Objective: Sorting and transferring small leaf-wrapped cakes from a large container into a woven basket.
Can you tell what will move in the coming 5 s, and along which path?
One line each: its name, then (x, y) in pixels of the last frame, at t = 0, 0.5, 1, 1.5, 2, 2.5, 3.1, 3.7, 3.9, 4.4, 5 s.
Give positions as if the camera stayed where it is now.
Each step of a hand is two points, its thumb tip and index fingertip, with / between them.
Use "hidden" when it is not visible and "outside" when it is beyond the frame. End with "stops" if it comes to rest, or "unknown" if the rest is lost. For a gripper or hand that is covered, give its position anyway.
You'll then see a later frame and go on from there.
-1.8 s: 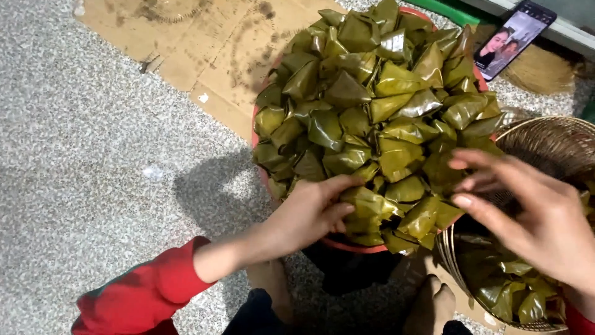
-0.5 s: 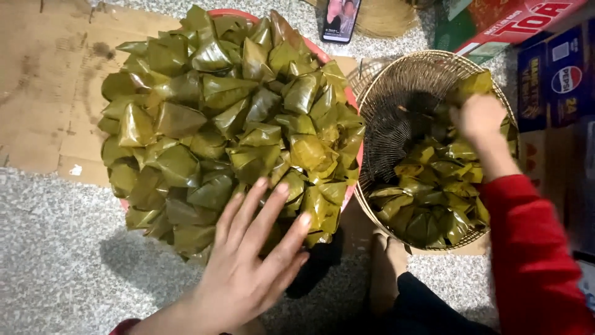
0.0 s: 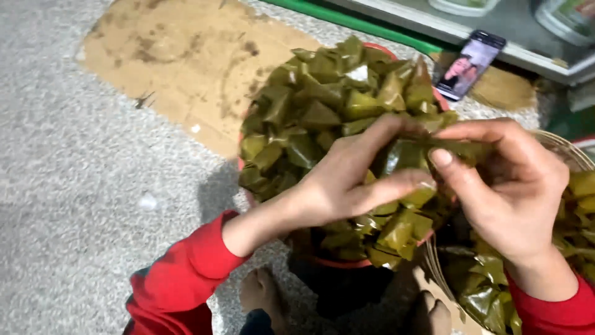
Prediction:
green leaf-wrapped cake: (423, 158) (340, 133) (354, 147) (274, 125) hidden hidden hidden hidden hidden hidden hidden
green leaf-wrapped cake: hidden hidden hidden hidden hidden (581, 184) (566, 170) (407, 165) (406, 157) (408, 155) (425, 130)
left hand: (422, 182)/(425, 144) (344, 160)/(353, 118) (335, 180)/(343, 111) (278, 141)/(268, 130) (292, 158)/(267, 109) (303, 172)/(278, 86) (420, 210)/(429, 153) (395, 182)/(404, 163) (390, 163)/(386, 170) (391, 148)/(386, 163) (400, 163)/(397, 123)
right hand: (435, 150)/(444, 130) (373, 140)/(369, 112) (382, 117)/(370, 105) (399, 146)/(386, 130) (540, 142)/(536, 130) (562, 193)/outside (591, 165)/outside (431, 163)/(418, 139) (424, 152)/(413, 132) (431, 125)/(404, 111) (415, 158)/(437, 74)

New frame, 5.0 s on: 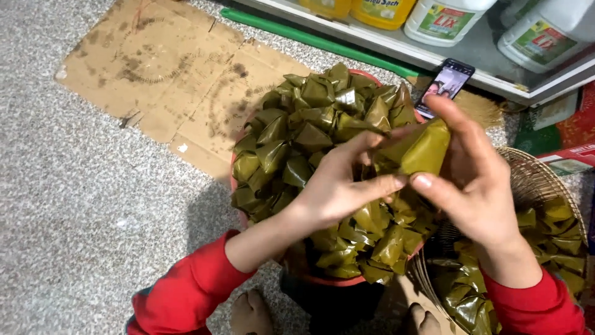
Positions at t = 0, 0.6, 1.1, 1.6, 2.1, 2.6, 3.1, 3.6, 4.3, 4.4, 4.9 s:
green leaf-wrapped cake: (417, 151) (365, 144) (348, 149) (373, 194) (361, 169) (350, 149) stops
green leaf-wrapped cake: hidden hidden hidden hidden hidden hidden hidden (504, 216) (370, 173) (370, 178) (366, 143)
left hand: (400, 182)/(394, 146) (346, 160)/(351, 151) (347, 157)/(336, 128) (347, 159)/(369, 141) (367, 191)/(380, 173) (372, 234)/(385, 213) (402, 245)/(422, 214) (447, 259)/(456, 220) (376, 198)/(374, 169) (376, 204)/(371, 164) (350, 187)/(348, 108)
right hand: (414, 179)/(430, 104) (353, 173)/(364, 99) (354, 163)/(345, 144) (359, 221)/(367, 165) (379, 225)/(377, 214) (473, 212)/(461, 209) (500, 253)/(499, 221) (519, 210)/(502, 204) (374, 198)/(386, 189) (376, 203)/(388, 190) (372, 171)/(404, 143)

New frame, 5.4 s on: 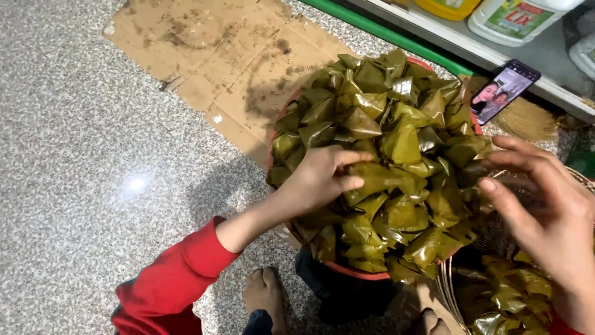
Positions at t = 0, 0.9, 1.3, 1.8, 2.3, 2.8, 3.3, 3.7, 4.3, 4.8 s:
green leaf-wrapped cake: (372, 179) (372, 163) stops
green leaf-wrapped cake: hidden (530, 245) (467, 225) (424, 194) (418, 203) (415, 207) (430, 207) (433, 211) (425, 214) (403, 194)
left hand: (363, 187)/(374, 159) (371, 186)/(387, 159) (456, 236)/(457, 198) (420, 200)/(417, 192) (416, 204)/(409, 194) (401, 227)/(415, 200) (424, 228)/(422, 207) (425, 243)/(428, 223) (419, 245)/(420, 228) (387, 211)/(398, 173)
right hand: (483, 186)/(492, 159) (524, 244)/(525, 236) (482, 235)/(462, 221) (461, 211)/(442, 175) (448, 220)/(429, 188) (438, 227)/(425, 190) (435, 240)/(449, 203) (440, 246)/(444, 238) (441, 246)/(451, 230) (433, 282)/(440, 247)

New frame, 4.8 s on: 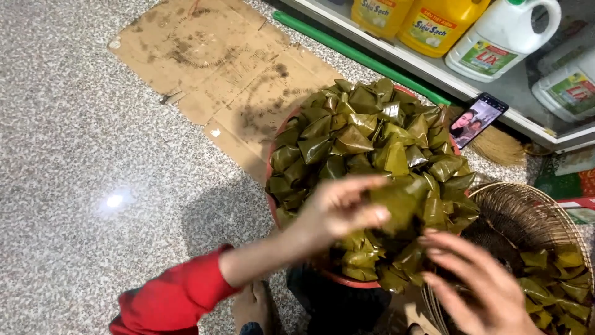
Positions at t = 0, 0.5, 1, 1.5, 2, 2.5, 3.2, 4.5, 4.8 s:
green leaf-wrapped cake: (399, 200) (356, 151) (354, 149) (353, 146) stops
green leaf-wrapped cake: hidden hidden hidden (540, 257) (464, 211) (403, 173) (426, 168) (420, 148) (418, 157)
left hand: (386, 215)/(394, 182) (327, 157)/(347, 133) (379, 202)/(381, 148) (394, 219)/(413, 163) (484, 224)/(474, 209) (390, 153)/(405, 154) (425, 151)/(441, 186) (412, 166)/(413, 148) (408, 180)/(413, 153)
right hand: (425, 283)/(431, 250) (488, 247)/(483, 229) (567, 284)/(581, 278) (536, 250)/(557, 264) (493, 214)/(480, 179) (426, 192)/(419, 146) (431, 160)/(434, 156) (435, 163)/(433, 143) (435, 168)/(437, 137)

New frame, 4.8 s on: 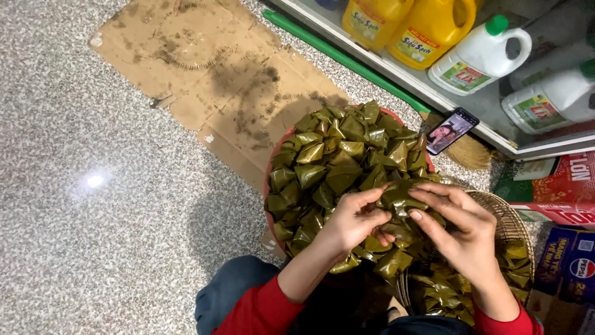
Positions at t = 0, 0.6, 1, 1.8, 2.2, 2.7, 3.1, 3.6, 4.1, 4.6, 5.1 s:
green leaf-wrapped cake: (400, 200) (403, 202) (410, 201) (415, 191) (396, 191) (396, 196) (392, 214) (395, 223) (390, 218) (400, 218) (398, 206)
left hand: (391, 217)/(395, 189) (402, 222)/(414, 197) (399, 227)/(405, 182) (367, 198)/(375, 174) (378, 204)/(387, 179) (382, 201)/(394, 175) (385, 227)/(400, 194) (408, 244)/(414, 227) (403, 237)/(394, 207) (404, 229)/(404, 210) (405, 225)/(393, 190)
right hand: (412, 216)/(415, 192) (408, 224)/(415, 209) (416, 224)/(416, 179) (429, 210)/(422, 176) (408, 207)/(392, 193) (401, 218)/(414, 186) (428, 224)/(429, 197) (415, 224)/(408, 212) (433, 215)/(417, 195) (422, 209)/(420, 194) (422, 212)/(420, 197)

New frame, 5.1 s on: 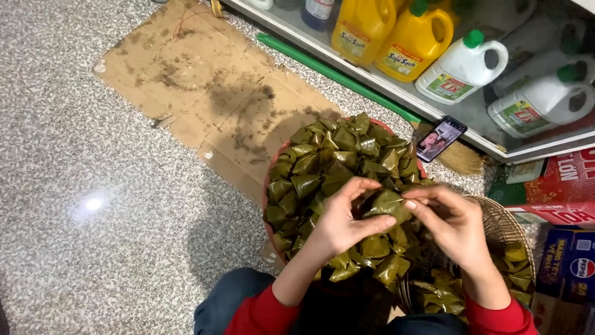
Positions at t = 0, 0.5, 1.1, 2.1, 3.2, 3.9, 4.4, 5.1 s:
green leaf-wrapped cake: (387, 206) (386, 194) (398, 199) (395, 202) (382, 197) (386, 198) (397, 207) (374, 164)
left hand: (393, 223)/(381, 191) (383, 209)/(370, 182) (386, 212)/(379, 182) (381, 217)/(368, 224) (369, 213)/(373, 182) (373, 214)/(373, 194) (386, 220)/(390, 212) (326, 174)/(324, 165)
right hand: (409, 211)/(407, 196) (398, 221)/(403, 186) (402, 216)/(405, 184) (398, 221)/(395, 183) (384, 227)/(400, 181) (386, 226)/(393, 189) (391, 227)/(391, 197) (370, 176)/(384, 156)

